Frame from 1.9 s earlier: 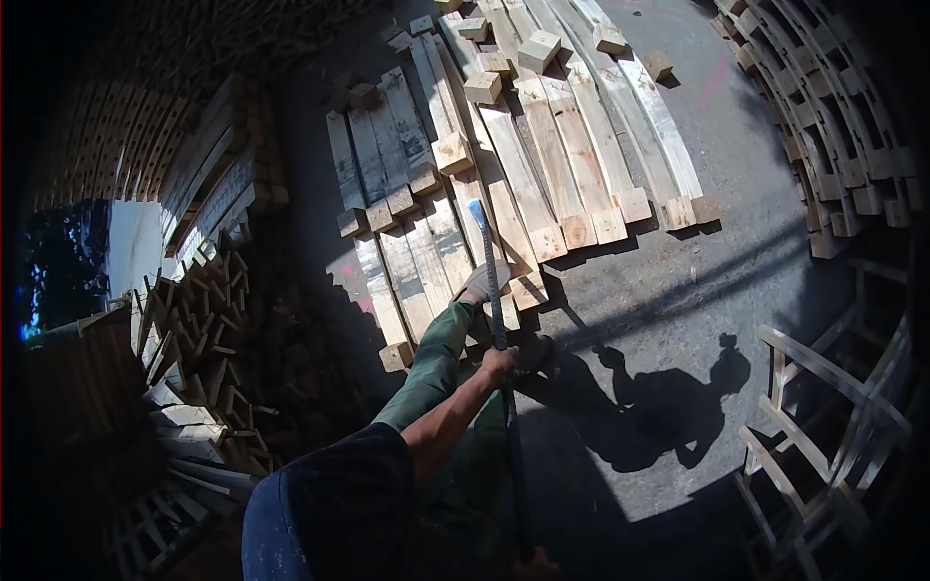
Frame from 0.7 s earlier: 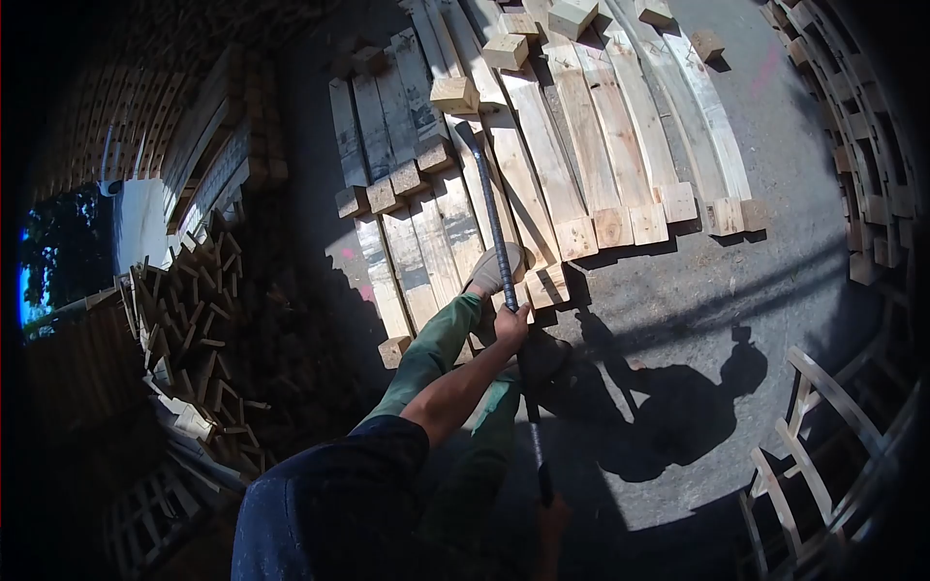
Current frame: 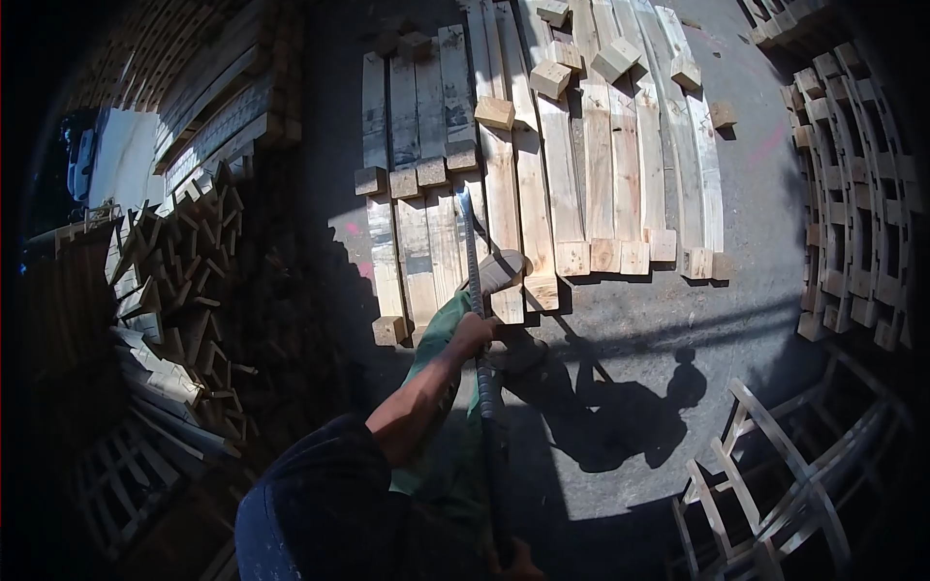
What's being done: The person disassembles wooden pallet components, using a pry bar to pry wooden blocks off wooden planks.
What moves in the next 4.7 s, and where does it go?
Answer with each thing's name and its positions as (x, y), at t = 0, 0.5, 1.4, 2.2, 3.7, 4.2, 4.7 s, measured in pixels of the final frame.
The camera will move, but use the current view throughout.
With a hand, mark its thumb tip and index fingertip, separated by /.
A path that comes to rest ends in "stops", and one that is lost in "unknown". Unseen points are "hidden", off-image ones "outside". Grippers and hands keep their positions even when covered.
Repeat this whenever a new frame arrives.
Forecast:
long steel pry bar: (482, 363) (490, 323) (465, 358) (446, 341) (474, 323) (463, 351) (458, 326)
left hand: (496, 316)/(487, 331) (499, 318)/(489, 321) (478, 317)/(472, 326) (466, 293)/(466, 299) (487, 308)/(482, 316) (481, 322)/(473, 329) (472, 305)/(467, 309)
right hand: (488, 537)/(504, 541) (516, 494)/(525, 500) (466, 524)/(480, 517) (416, 508)/(444, 504) (470, 503)/(489, 505) (448, 522)/(464, 516) (444, 489)/(461, 492)

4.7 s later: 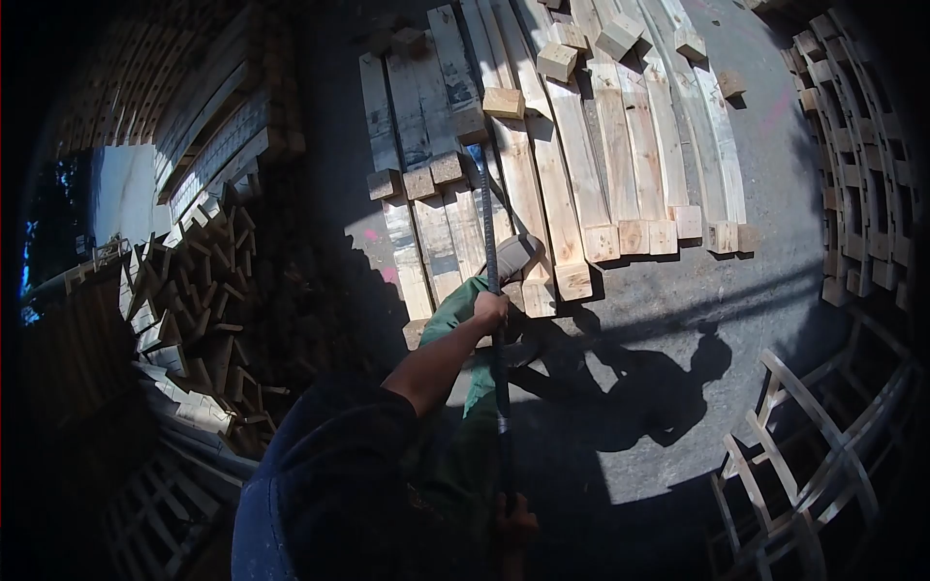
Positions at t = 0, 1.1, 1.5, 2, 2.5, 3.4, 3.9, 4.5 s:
long steel pry bar: (497, 327) (495, 321) (494, 290) (487, 284) (479, 382) outside (252, 553) (223, 537)
dark weathered wooden block: (469, 125) (476, 125) (458, 108) (436, 105) stops
left hand: (507, 302)/(502, 306) (506, 311)/(491, 307) (503, 285)/(494, 284) (499, 260)/(496, 267) (496, 280)/(489, 291) (357, 437)/(360, 440) unknown
right hand: (499, 496)/(516, 496) (495, 483)/(507, 488) (497, 445)/(506, 447) (494, 467)/(514, 466) outside/(502, 567) outside (264, 558)/(268, 557) (181, 531)/(174, 526)

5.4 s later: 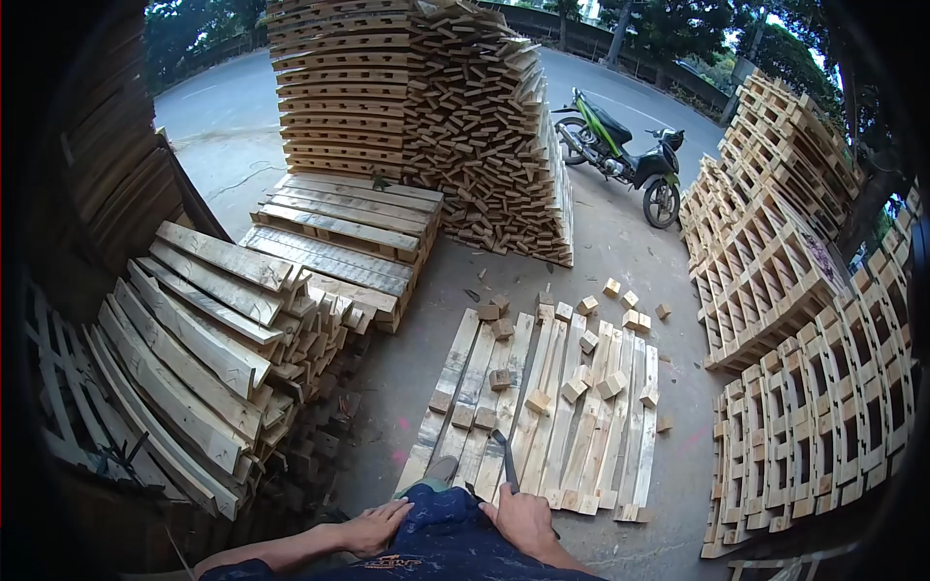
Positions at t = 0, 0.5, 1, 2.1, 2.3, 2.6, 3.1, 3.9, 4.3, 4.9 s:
long steel pry bar: (511, 476) (509, 475) (509, 460) (495, 428) (491, 426) (490, 426) (494, 430) (492, 431) (488, 432) (492, 421)
left hand: (394, 544)/(412, 507) (408, 520)/(429, 500) (411, 503)/(430, 486) (404, 485)/(418, 465) (406, 483)/(422, 460) (406, 478)/(424, 459) (402, 478)/(419, 463) stops
right hand: (483, 508)/(512, 497) (480, 508)/(508, 497) (485, 487)/(513, 479) (442, 451)/(469, 437) (442, 451)/(469, 437) (446, 452)/(473, 439) (455, 461)/(479, 444) (452, 456)/(475, 439) (452, 458)/(475, 443) (452, 445)/(476, 429)

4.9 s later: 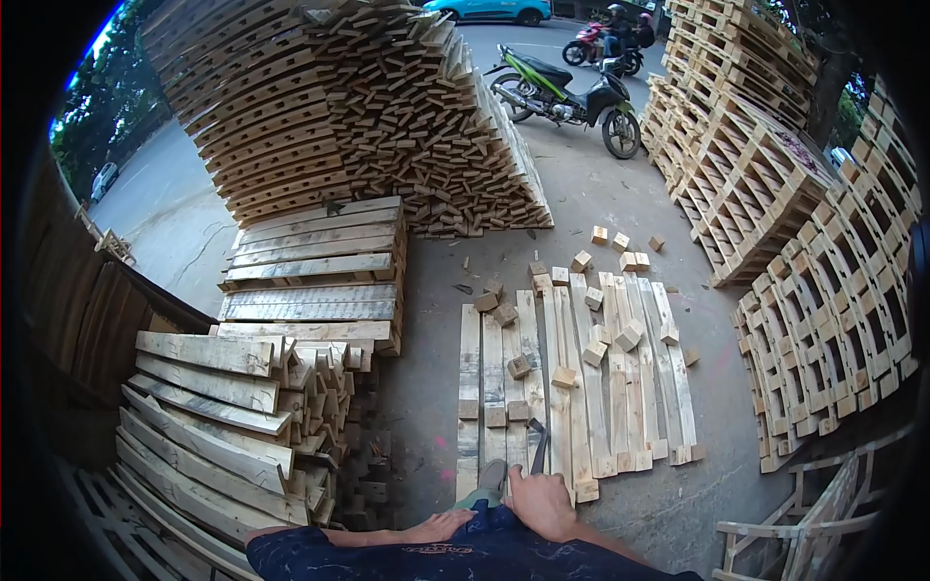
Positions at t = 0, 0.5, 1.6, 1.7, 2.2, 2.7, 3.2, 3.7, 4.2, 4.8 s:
long steel pry bar: (538, 465) (564, 484) (654, 530) (653, 532) (631, 524) (580, 500) (585, 546) (589, 539) (573, 523) (578, 511)
left hand: (463, 542)/(473, 516) (485, 555)/(493, 524) (520, 580)/(535, 549) (518, 577)/(535, 547) (580, 530)/(573, 517) (577, 493)/(574, 500) (579, 544)/(576, 549) (574, 525)/(572, 530) (562, 516)/(561, 521) (567, 504)/(566, 510)
right hand: (505, 502)/(524, 478) (527, 514)/(542, 486) (630, 548)/(634, 547) (627, 552)/(631, 553) (629, 551)/(638, 543) (595, 562)/(604, 549) outside outside outside (618, 570)/(623, 570)

